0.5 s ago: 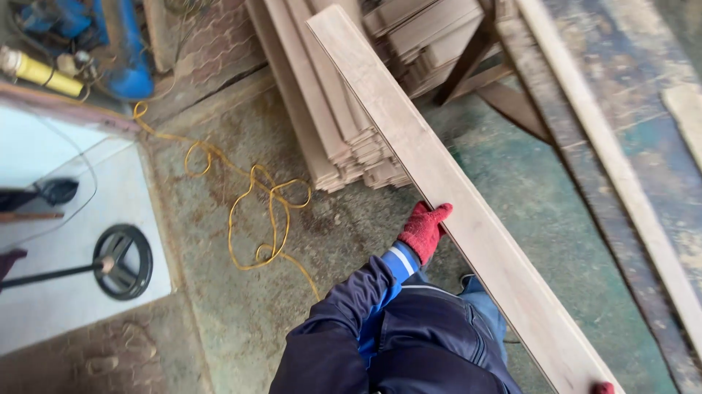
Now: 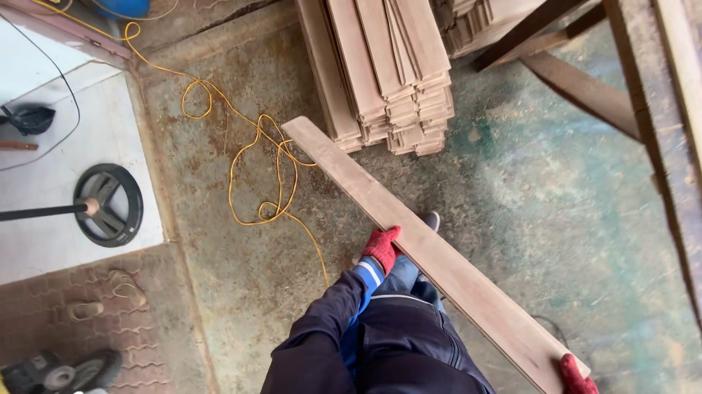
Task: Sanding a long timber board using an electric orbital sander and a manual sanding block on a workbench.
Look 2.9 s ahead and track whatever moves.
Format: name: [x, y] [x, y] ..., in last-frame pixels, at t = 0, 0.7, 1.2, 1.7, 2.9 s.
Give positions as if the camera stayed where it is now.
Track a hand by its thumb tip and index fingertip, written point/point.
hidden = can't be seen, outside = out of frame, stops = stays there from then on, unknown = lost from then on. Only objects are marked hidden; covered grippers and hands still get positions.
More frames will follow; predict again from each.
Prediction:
long pale timber board: [422, 246] [367, 85] [380, 51] [384, 48] [405, 37]
left hand: [396, 223]/[392, 223] [366, 107]/[366, 102] [378, 62]/[377, 65] [382, 56]/[375, 67] [366, 125]/[361, 125]

